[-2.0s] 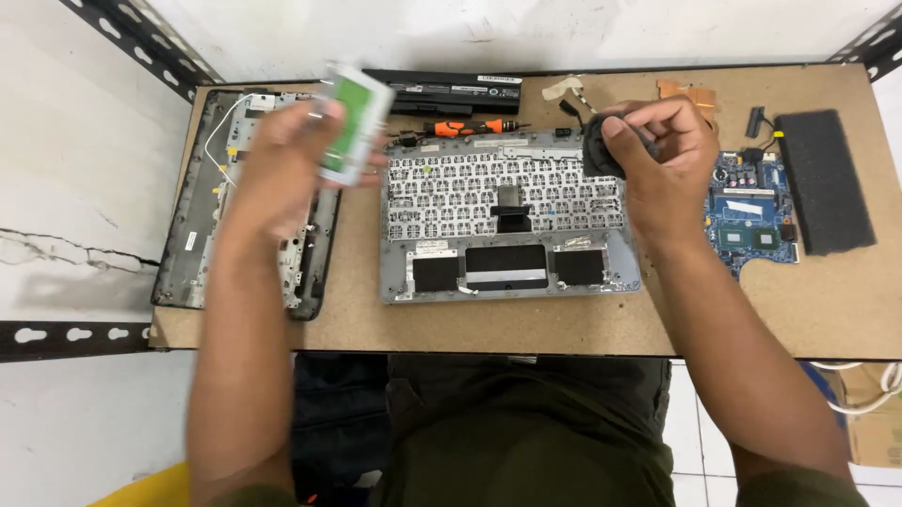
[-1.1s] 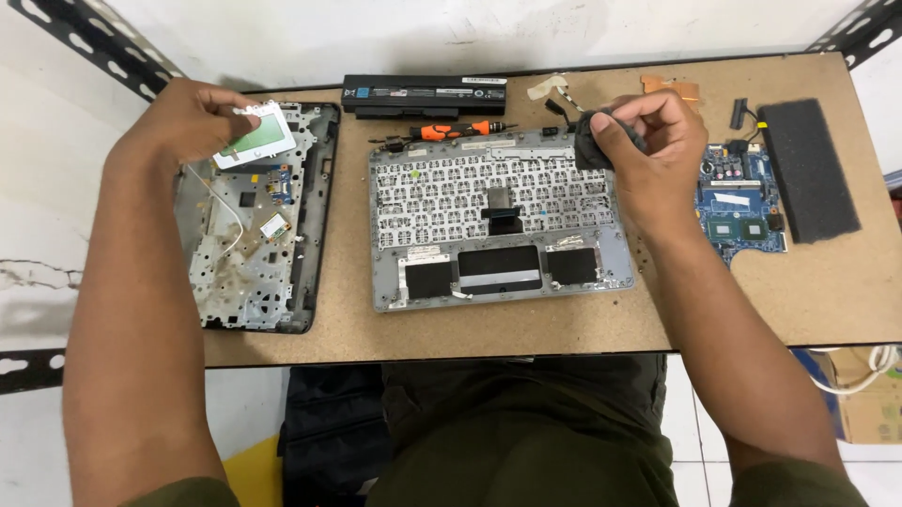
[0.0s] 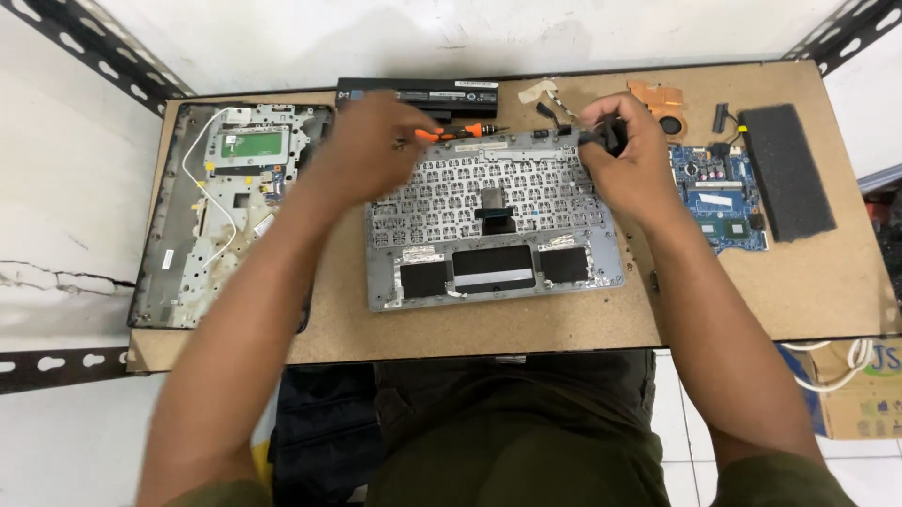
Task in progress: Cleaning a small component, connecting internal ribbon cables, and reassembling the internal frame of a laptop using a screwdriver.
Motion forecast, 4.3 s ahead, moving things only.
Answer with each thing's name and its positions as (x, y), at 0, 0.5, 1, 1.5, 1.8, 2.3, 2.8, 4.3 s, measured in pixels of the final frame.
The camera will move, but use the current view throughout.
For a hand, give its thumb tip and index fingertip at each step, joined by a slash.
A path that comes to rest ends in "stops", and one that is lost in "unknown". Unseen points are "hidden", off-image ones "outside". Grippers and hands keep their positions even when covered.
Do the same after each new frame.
dark grey cleaning cloth: (603, 137) (615, 131) (623, 126) (598, 143) (609, 135) (576, 171) (645, 113) (620, 139)
narrow silver metal bracket: (527, 155) (527, 155) (540, 150) (546, 139) (555, 140) (545, 141) (545, 129) (565, 123)
left hand: (424, 142)/(440, 130) (498, 157)/(495, 152) (504, 150)/(505, 154) (527, 149)/(543, 133) (532, 147)/(543, 128) (534, 156)/(552, 126) (496, 142)/(513, 121) (516, 128)/(507, 123)
right hand: (583, 145)/(583, 125) (599, 144)/(613, 110) (599, 125)/(611, 106) (560, 133)/(578, 123) (585, 116)/(590, 116) (537, 156)/(535, 150) (632, 99)/(634, 93) (588, 121)/(611, 117)

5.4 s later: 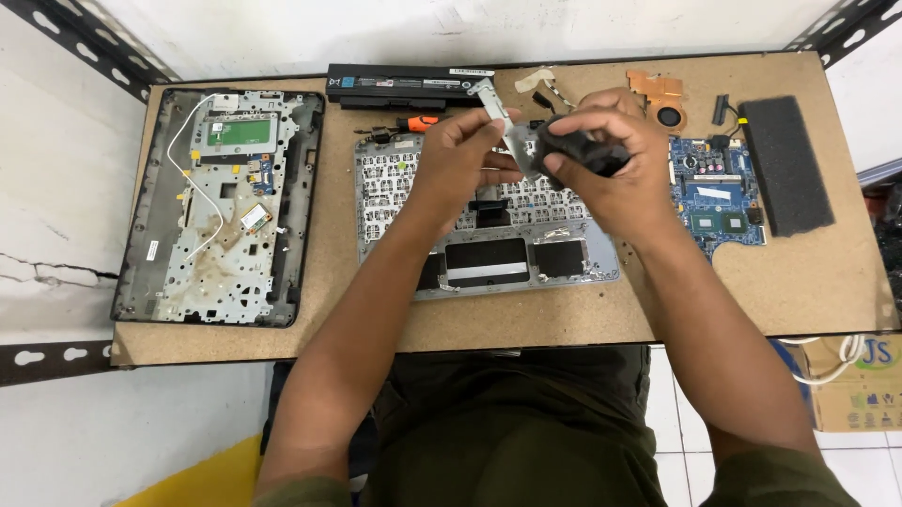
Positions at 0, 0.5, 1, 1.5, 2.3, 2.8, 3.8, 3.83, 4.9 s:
dark grey cleaning cloth: (575, 152) (599, 125) (611, 119) (570, 135) (583, 129) (604, 120) (587, 125) (588, 121) (490, 149)
narrow silver metal bracket: (505, 124) (530, 157) (533, 158) (528, 135) (499, 111) (362, 58) (323, 106) (316, 107) hidden
left hand: (503, 126)/(521, 117) (528, 148)/(537, 167) (533, 148)/(544, 137) (524, 138)/(523, 118) (508, 115)/(508, 114) (361, 73)/(380, 46) (331, 131)/(313, 83) (329, 132)/(305, 88) (344, 147)/(323, 117)
right hand: (548, 158)/(562, 131) (576, 117)/(593, 106) (590, 105)/(604, 102) (531, 167)/(545, 128) (559, 125)/(569, 120) (600, 125)/(602, 119) (581, 135)/(588, 107) (577, 134)/(585, 106) (492, 168)/(485, 143)

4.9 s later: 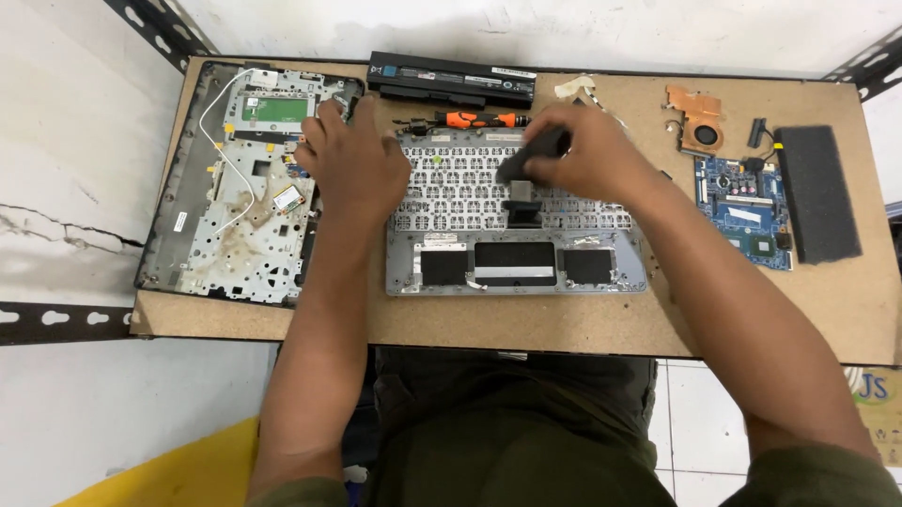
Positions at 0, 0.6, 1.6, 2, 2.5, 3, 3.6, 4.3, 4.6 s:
dark grey cleaning cloth: (533, 152) (478, 133) (482, 151) (568, 121) (615, 142) (604, 137) (589, 90) (627, 117) (650, 97)
left hand: (385, 136)/(367, 104) (380, 128)/(382, 101) (384, 126)/(394, 106) (392, 133)/(402, 121) (403, 131)/(412, 125) (406, 130)/(413, 126) (410, 130)/(411, 125) stops
right hand: (533, 171)/(528, 145) (472, 144)/(473, 123) (477, 161)/(477, 141) (566, 118)/(577, 109) (611, 150)/(614, 130) (598, 142)/(602, 124) (575, 105)/(586, 74) (619, 138)/(622, 110) (635, 104)/(653, 83)

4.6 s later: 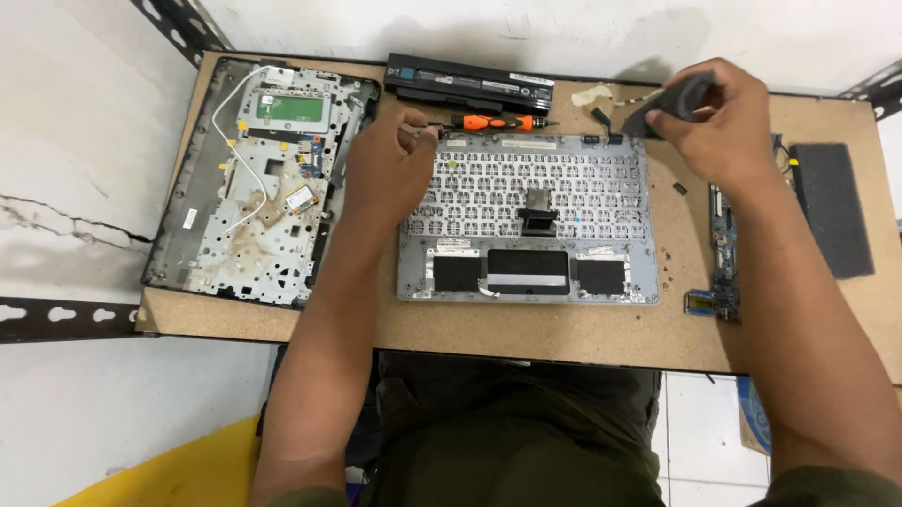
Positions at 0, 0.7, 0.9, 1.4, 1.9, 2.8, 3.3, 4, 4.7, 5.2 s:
dark grey cleaning cloth: (667, 107) (660, 99) (652, 113) (661, 144) (666, 130) (681, 142) (695, 135) (702, 154) (687, 157) (693, 161)
perforated metal keyboard backplate: (271, 186) (271, 186) (271, 186) (271, 186) (271, 186) (271, 186) (271, 186) (271, 186) (269, 186) (254, 179)
left hand: (432, 131)/(428, 129) (431, 132)/(429, 128) (434, 132)/(429, 127) (434, 132)/(432, 126) (435, 132)/(431, 129) (435, 132)/(433, 130) (427, 139)/(431, 127) (322, 170)/(299, 148) (304, 246)/(201, 182) (209, 211)/(198, 184)
right hand: (651, 113)/(671, 93) (652, 107)/(654, 94) (641, 125)/(649, 100) (653, 164)/(653, 141) (663, 149)/(660, 131) (672, 157)/(673, 142) (675, 145)/(693, 101) (689, 176)/(673, 142) (668, 175)/(659, 145) (665, 174)/(662, 149)

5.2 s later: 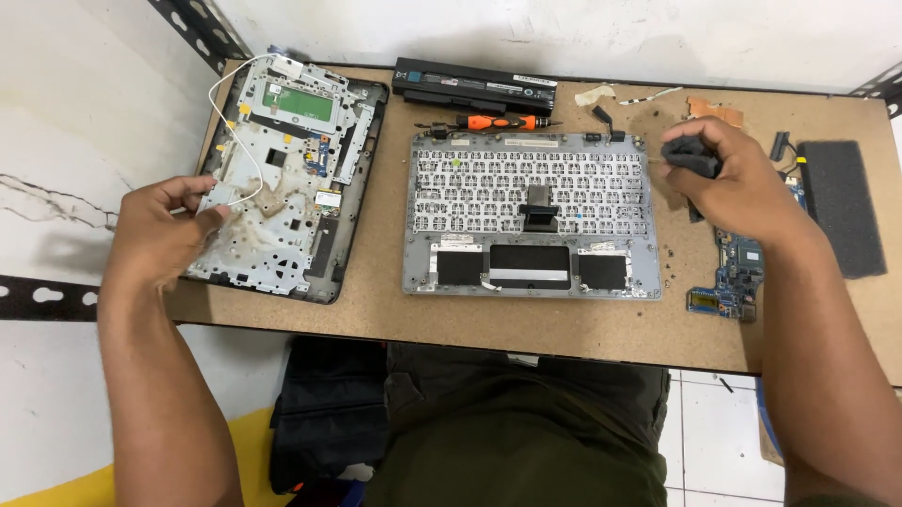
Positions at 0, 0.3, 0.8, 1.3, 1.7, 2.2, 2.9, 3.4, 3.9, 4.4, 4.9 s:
green and silver touchpad module: (297, 103) (305, 105) (285, 97) (315, 121) (338, 140) stops
dark grey cleaning cloth: (691, 156) (691, 158) (696, 160) (701, 161) (690, 165) (680, 175) (684, 166) hidden hidden hidden hidden
perforated metal keyboard backplate: (269, 177) (261, 174) (245, 165) (253, 141) (245, 99) (353, 108) (442, 97) (547, 171) (560, 168) (591, 151) (593, 138)
small blue circuit board: (317, 154) (307, 152) (283, 151) (322, 177) stops
left hand: (227, 206)/(218, 182) (196, 205)/(199, 177) (166, 205)/(181, 161) (176, 214)/(201, 155) (156, 201)/(174, 141) (269, 165)/(275, 123) (350, 168)/(374, 134) (458, 244)/(490, 222) (477, 230)/(501, 227) (516, 242)/(512, 216) (534, 232)/(532, 233)
right hand: (664, 170)/(661, 145) (663, 171)/(661, 146) (670, 172)/(664, 146) (677, 174)/(668, 146) (660, 172)/(670, 146) (657, 183)/(658, 165) (677, 143)/(684, 123) (702, 123)/(666, 106) (686, 174)/(696, 109) (730, 174)/(736, 115) (786, 185)/(794, 111)

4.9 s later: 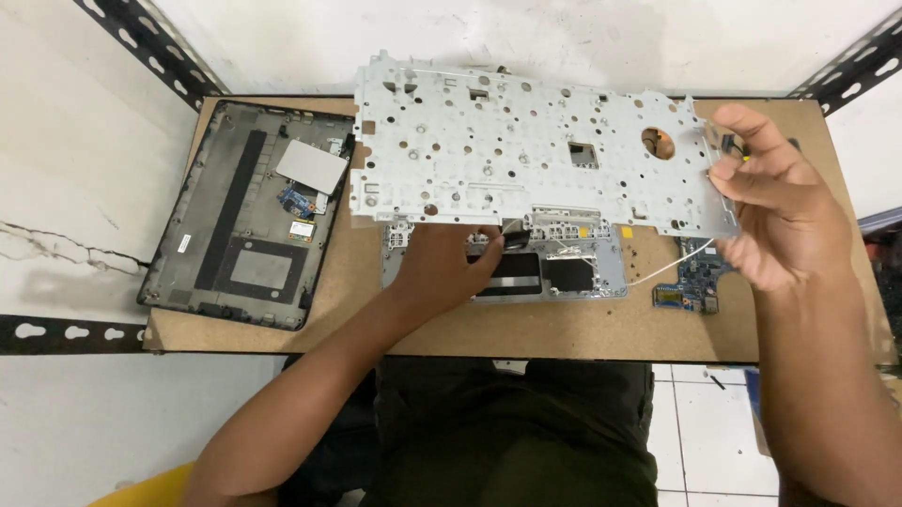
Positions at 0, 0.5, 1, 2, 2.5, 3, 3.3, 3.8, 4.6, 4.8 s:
perforated metal keyboard backplate: (543, 151) (548, 191) (554, 200) (522, 181) (530, 178) (519, 186) stops
left hand: (502, 241)/(502, 243) (505, 271)/(470, 301) (512, 281)/(481, 316) (505, 228)/(479, 265) (511, 232)/(516, 233) (502, 237)/(508, 240) (478, 263)/(463, 242) (501, 225)/(497, 204) (517, 232)/(515, 234) (516, 226)/(516, 232)
right hand: (716, 183)/(716, 117) (699, 193)/(705, 141) (693, 202)/(699, 150) (639, 200)/(646, 155) (642, 194)/(649, 150) (632, 201)/(637, 156) (632, 202)/(642, 155) (630, 203)/(643, 156) (627, 193)/(646, 151) (628, 188)/(647, 151)

